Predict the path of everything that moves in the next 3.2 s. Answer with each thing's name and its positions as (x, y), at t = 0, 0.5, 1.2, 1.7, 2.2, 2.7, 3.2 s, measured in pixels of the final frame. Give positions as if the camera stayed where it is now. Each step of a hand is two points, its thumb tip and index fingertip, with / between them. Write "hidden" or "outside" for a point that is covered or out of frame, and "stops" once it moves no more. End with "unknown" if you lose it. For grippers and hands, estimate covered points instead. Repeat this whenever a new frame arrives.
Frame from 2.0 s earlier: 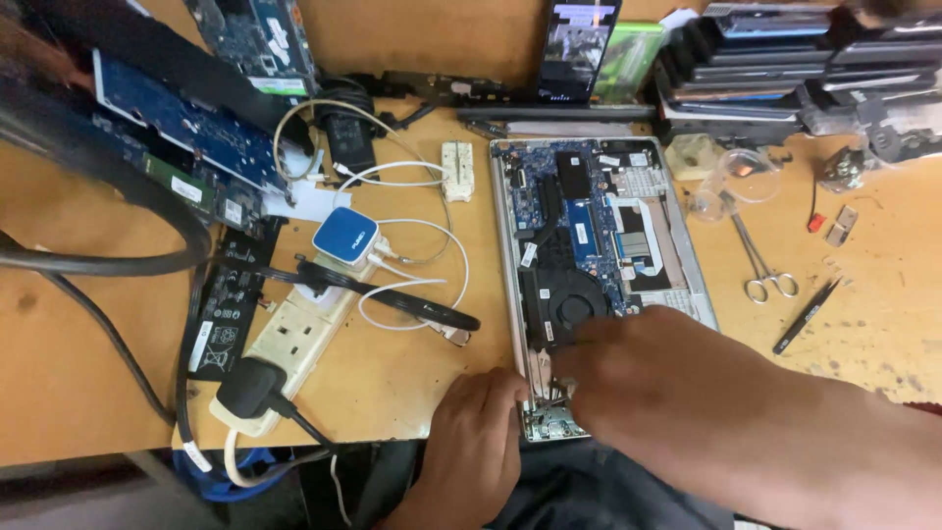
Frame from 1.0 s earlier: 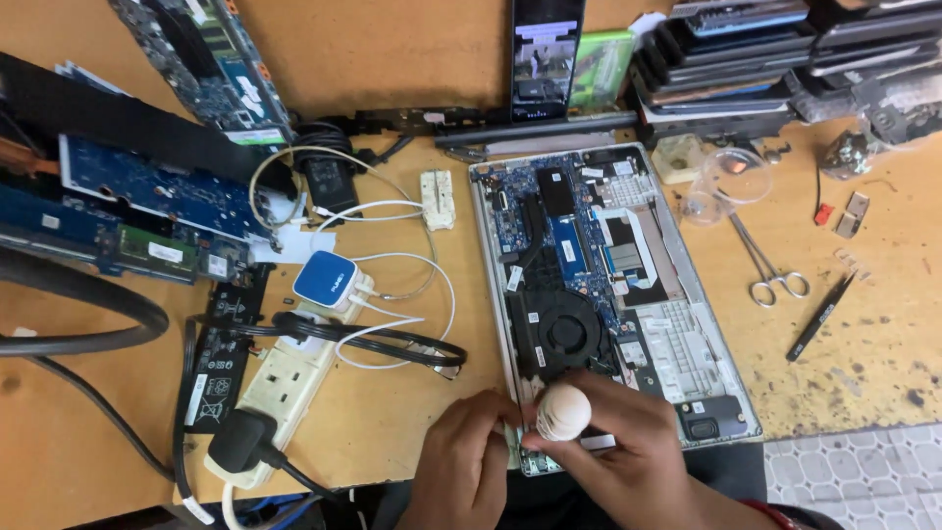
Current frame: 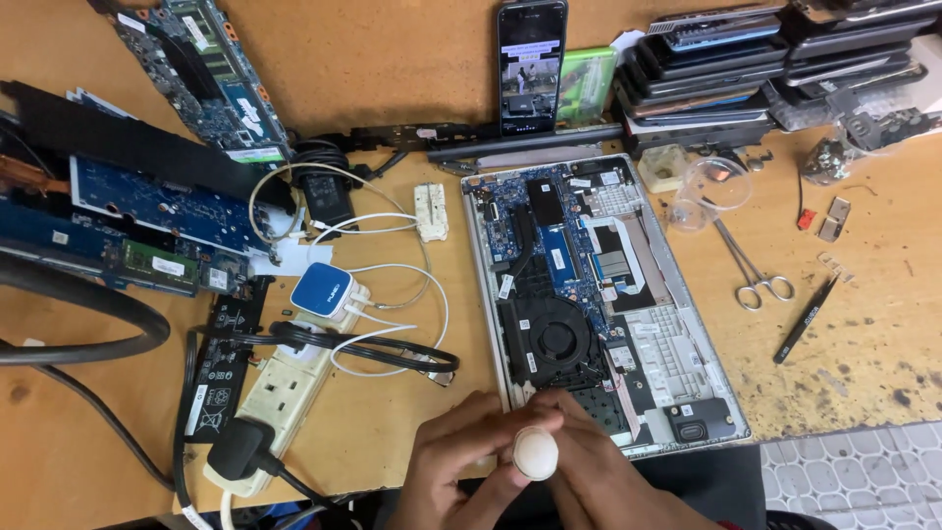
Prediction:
white-handled screwdriver: (534, 453) (552, 442) (578, 384) (658, 382) (836, 308) (787, 362) (818, 400)
left hand: (529, 465)/(550, 404) (545, 522)/(519, 442) (497, 441)/(514, 422) (538, 451)/(531, 459) (505, 420)/(518, 425) (670, 478)/(669, 455) (677, 451)/(662, 466)
right hand: (530, 458)/(508, 462) (537, 443)/(535, 441) (549, 425)/(530, 416) (590, 429)/(575, 406) (793, 381)/(793, 370) (772, 400)/(757, 391) (761, 405)/(755, 392)

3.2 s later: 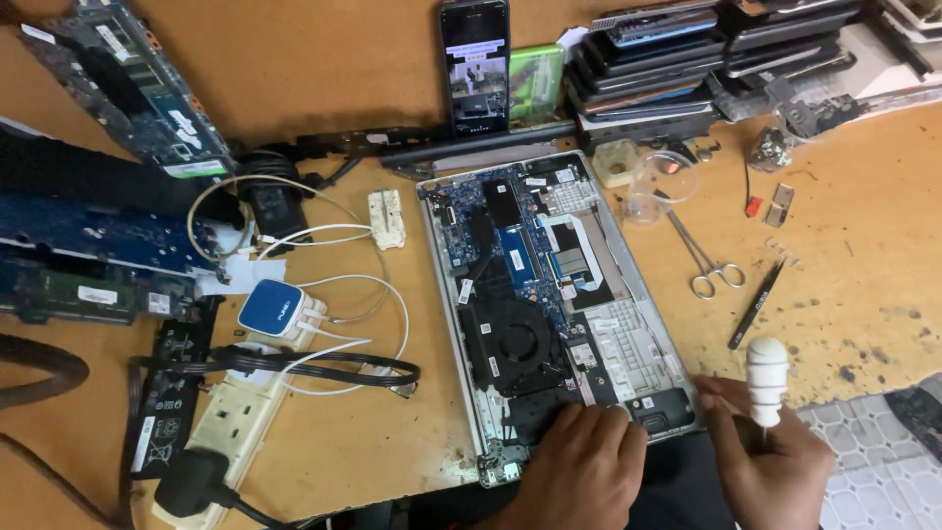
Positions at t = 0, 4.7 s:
white-handled screwdriver: (765, 389) (742, 419)
right hand: (714, 397)/(708, 384) (690, 442)/(719, 430)

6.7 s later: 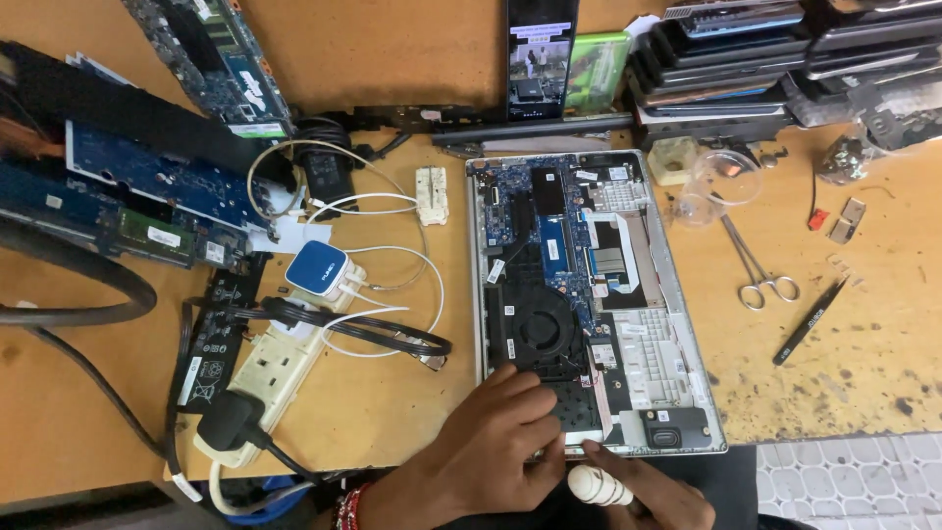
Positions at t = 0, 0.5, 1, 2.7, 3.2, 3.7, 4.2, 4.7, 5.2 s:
white-handled screwdriver: (605, 487) (598, 486) (619, 487) hidden (603, 450) (628, 480) (626, 486) (623, 485) (739, 507)
left hand: (566, 435)/(532, 450) (545, 436)/(502, 455) (556, 436)/(520, 461) (763, 169)/(814, 159) (756, 156)/(851, 147) (596, 348)/(600, 394) (517, 453)/(504, 471) (532, 455)/(500, 472) (485, 494)/(504, 453)

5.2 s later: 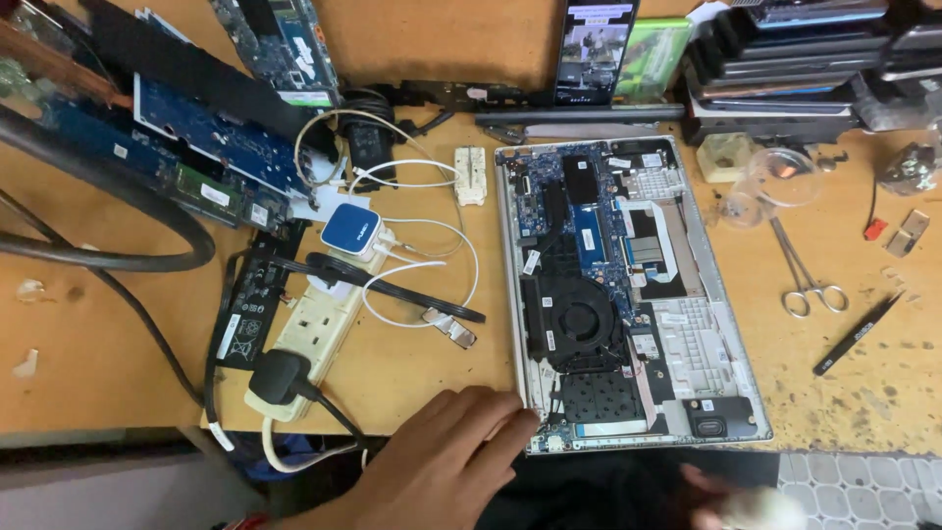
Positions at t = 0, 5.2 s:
right hand: (754, 496)/(698, 494) outside

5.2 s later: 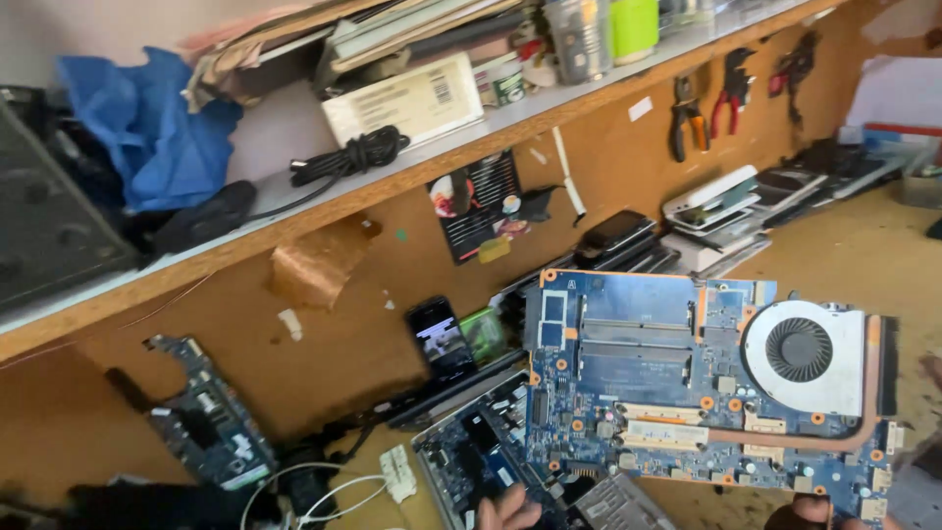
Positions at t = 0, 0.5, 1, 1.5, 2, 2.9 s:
blue motherboard with copper heat pipe: (699, 386) (646, 416) (641, 431) (612, 446) (580, 467) (573, 464)

